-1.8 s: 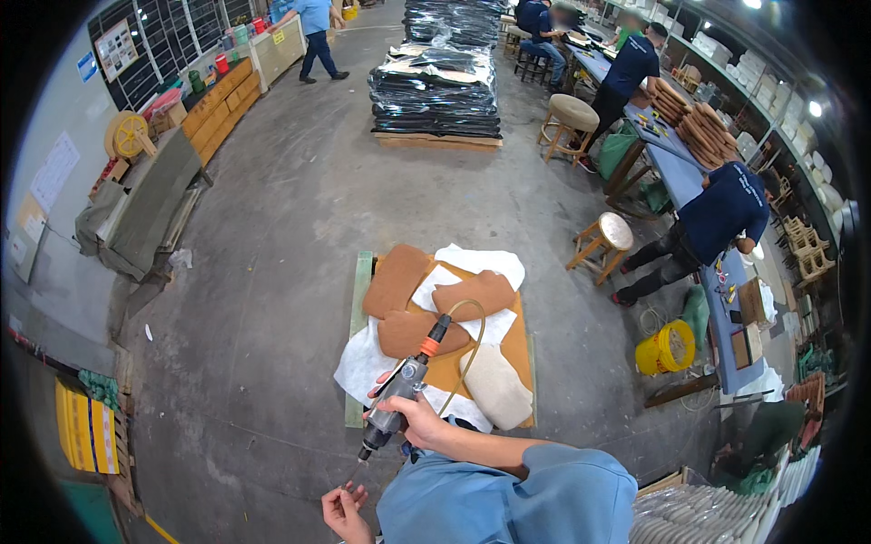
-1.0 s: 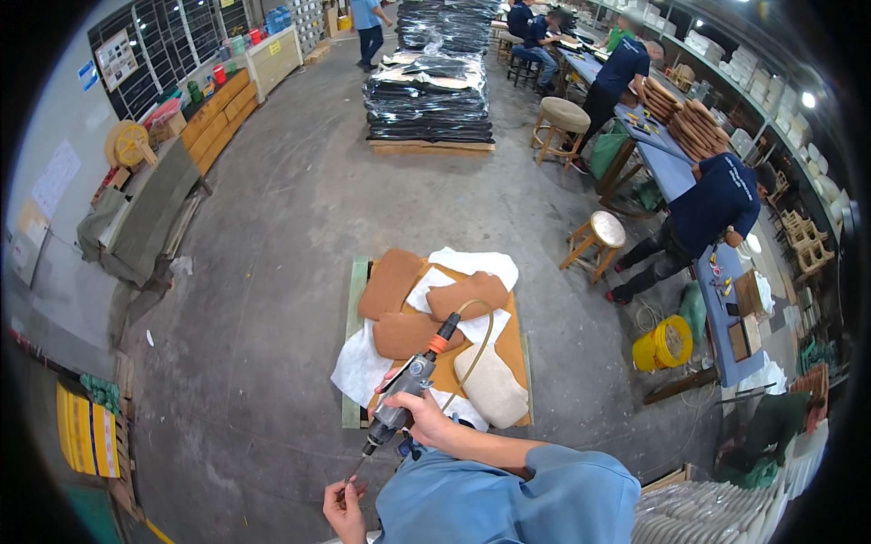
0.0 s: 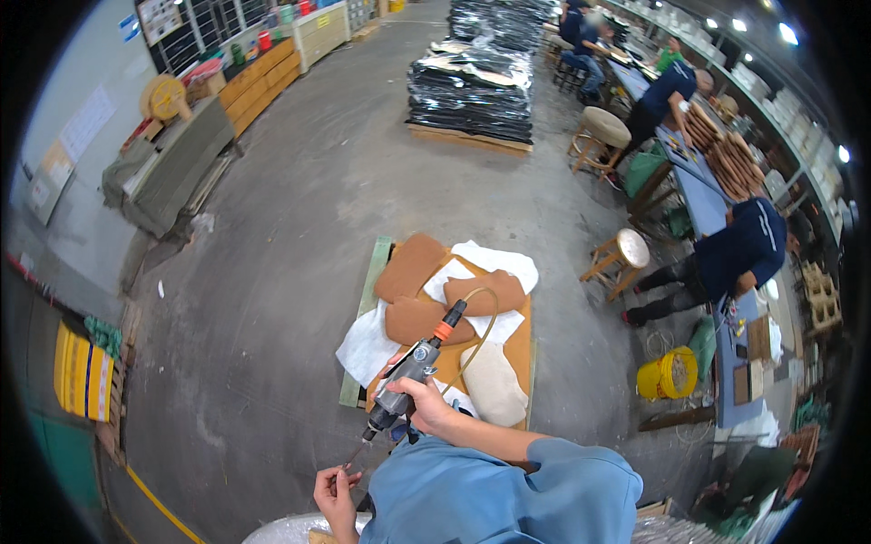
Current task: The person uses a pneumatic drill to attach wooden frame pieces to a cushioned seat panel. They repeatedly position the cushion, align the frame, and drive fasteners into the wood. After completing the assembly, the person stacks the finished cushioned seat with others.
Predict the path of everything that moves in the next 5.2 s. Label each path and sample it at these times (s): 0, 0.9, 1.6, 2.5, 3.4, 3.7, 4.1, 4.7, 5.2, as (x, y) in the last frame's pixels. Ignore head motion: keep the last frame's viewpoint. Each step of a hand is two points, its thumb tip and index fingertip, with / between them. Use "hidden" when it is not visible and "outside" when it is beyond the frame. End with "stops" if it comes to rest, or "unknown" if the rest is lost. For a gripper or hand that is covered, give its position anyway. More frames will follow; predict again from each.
gray pneumatic drill: (410, 375) (404, 370) (409, 369) (425, 417) outside outside outside outside outside
left hand: (341, 472)/(342, 471) (340, 473)/(344, 472) (346, 466)/(349, 465) (392, 525)/(392, 522) outside outside outside unknown
right hand: (392, 385)/(392, 364) (382, 386)/(383, 368) (387, 384)/(389, 366) (408, 444)/(401, 422) outside outside outside stops

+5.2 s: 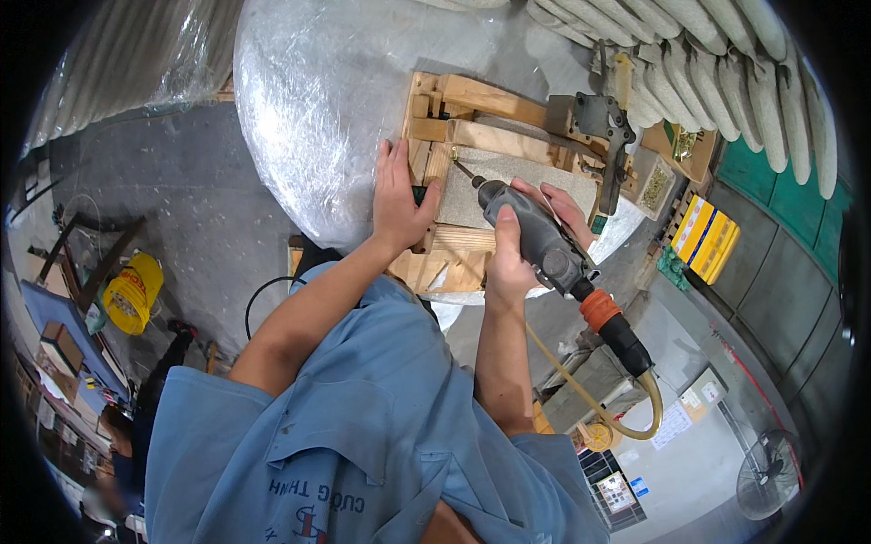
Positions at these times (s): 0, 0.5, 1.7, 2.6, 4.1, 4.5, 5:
gray pneumatic drill: (551, 250) (540, 254) (540, 222) (464, 399) (524, 385) (624, 333) (631, 269)
left hand: (435, 183)/(402, 143) (435, 184)/(402, 143) (434, 183)/(401, 142) (458, 216)/(463, 184) (544, 265)/(542, 263) (537, 278)/(535, 271) (534, 318)/(533, 308)
right hand: (502, 207)/(562, 206) (494, 210)/(552, 209) (483, 181)/(535, 168) (473, 395)/(477, 392) (535, 385)/(533, 378) (626, 334)/(636, 318) (632, 277)/(633, 243)

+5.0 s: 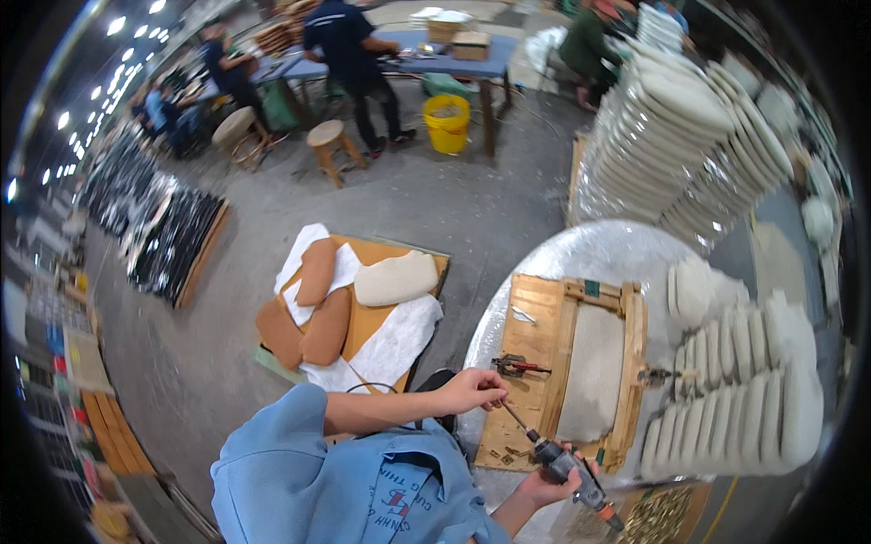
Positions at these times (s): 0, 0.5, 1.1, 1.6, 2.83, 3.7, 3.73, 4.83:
gray pneumatic drill: (572, 476) (587, 501) (603, 520) (618, 522) (645, 488) (649, 460) (650, 458) (618, 530)
left hand: (503, 393)/(505, 396) (504, 444)/(506, 443) (539, 469)/(535, 470) (568, 464)/(564, 442) (578, 454)/(589, 439) (581, 458)/(589, 443) (581, 458)/(590, 443) (528, 428)/(532, 419)
right hand: (575, 470)/(596, 461) (594, 502)/(613, 483) (614, 519)/(627, 504) (623, 520)/(641, 511) (630, 469)/(654, 465) (623, 449)/(644, 438) (624, 448)/(646, 437) (610, 512)/(636, 513)

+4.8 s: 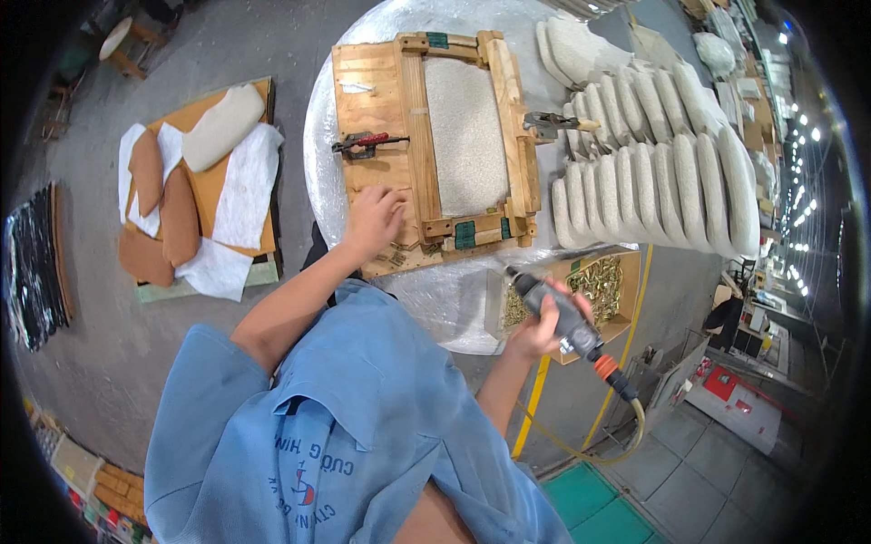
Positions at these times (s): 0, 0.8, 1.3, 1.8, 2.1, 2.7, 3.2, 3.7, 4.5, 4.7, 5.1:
gray pneumatic drill: (565, 318) (491, 347) (478, 288) (496, 293) (495, 270) (503, 279) (505, 296) (603, 296) (569, 248) (566, 222) (545, 201)
left hand: (407, 215)/(407, 202) (410, 232)/(408, 221) (351, 236)/(357, 231) (361, 233)/(368, 232) (363, 235)/(370, 237) (384, 245)/(384, 241) (406, 247)/(402, 236) (423, 238)/(429, 191) stops
right hand: (546, 296)/(578, 294) (497, 317)/(515, 302) (487, 253)/(500, 231) (504, 257)/(515, 234) (499, 247)/(485, 227) (515, 250)/(509, 237) (521, 263)/(514, 253) (573, 258)/(601, 258) (537, 220)/(567, 217) (530, 207)/(555, 198) (510, 193)/(533, 178)

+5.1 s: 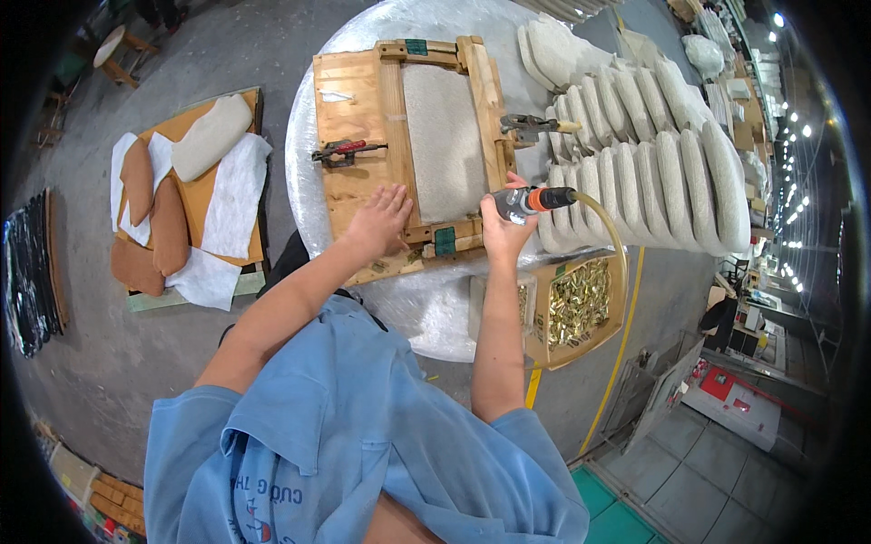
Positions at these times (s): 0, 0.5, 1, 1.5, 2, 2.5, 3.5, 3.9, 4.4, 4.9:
gray pneumatic drill: (521, 203) (587, 275) (424, 355) (433, 315) (411, 293) (420, 280) stops
beige cushioned seat panel: (444, 141) (444, 141) (444, 141) (444, 141) (444, 141) (444, 141) (444, 141) (444, 141) (443, 149) (445, 160)
long wooden jig bar: (490, 132) (490, 132) (490, 132) (490, 132) (490, 132) (490, 132) (490, 132) (453, 148) (413, 8) (397, 30)
left hand: (402, 248)/(408, 199) (409, 247)/(413, 198) (381, 239)/(404, 196) (363, 231)/(396, 202) (399, 112)/(408, 105) (420, 74)/(424, 52) (424, 59)/(427, 44) (430, 159)/(457, 142) (406, 33)/(387, 20) (397, 49)/(385, 32)
right hand: (489, 197)/(512, 182) (564, 245)/(591, 243) (450, 362)/(440, 342) (444, 335)/(440, 299) (408, 302)/(411, 313) (447, 266)/(463, 288) (326, 129)/(332, 133) (365, 165)/(371, 166) (453, 228)/(429, 206) (450, 220)/(433, 215)

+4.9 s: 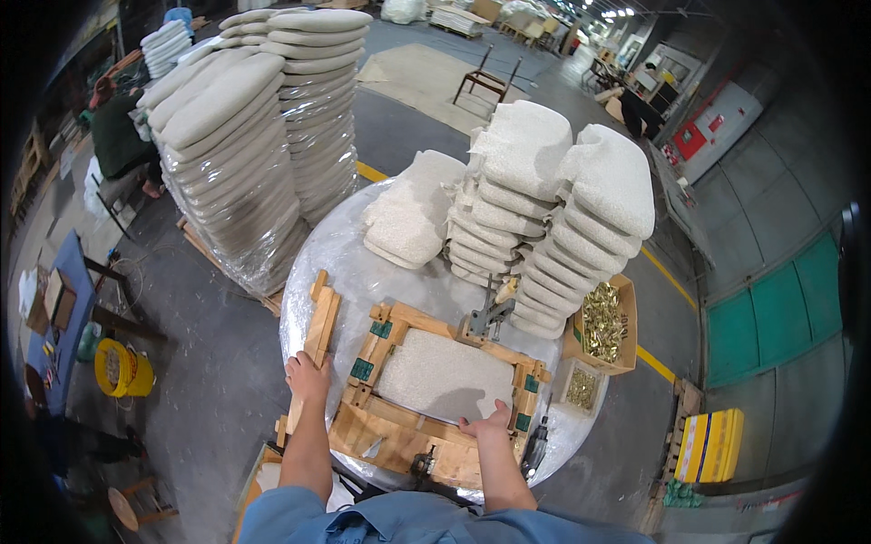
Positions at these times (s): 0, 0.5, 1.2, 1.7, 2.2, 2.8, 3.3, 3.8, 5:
beige cushioned seat panel: (446, 377) (448, 382) (452, 382) (431, 455) (341, 335) (413, 199) (411, 204) (411, 204) hidden
left hand: (329, 362)/(305, 360) (324, 359)/(300, 359) (395, 380)/(414, 362) (337, 506)/(350, 473) (282, 393)/(285, 374) (375, 209)/(376, 208) (373, 218)/(358, 222) (398, 398)/(404, 378) (442, 340)/(432, 303)
right hand: (497, 401)/(483, 405) (505, 400)/(496, 408) (510, 415)/(502, 411) (460, 484)/(456, 475) (375, 393)/(389, 379) (430, 223)/(439, 230) (429, 294)/(433, 297) outside (290, 520)/(298, 523)

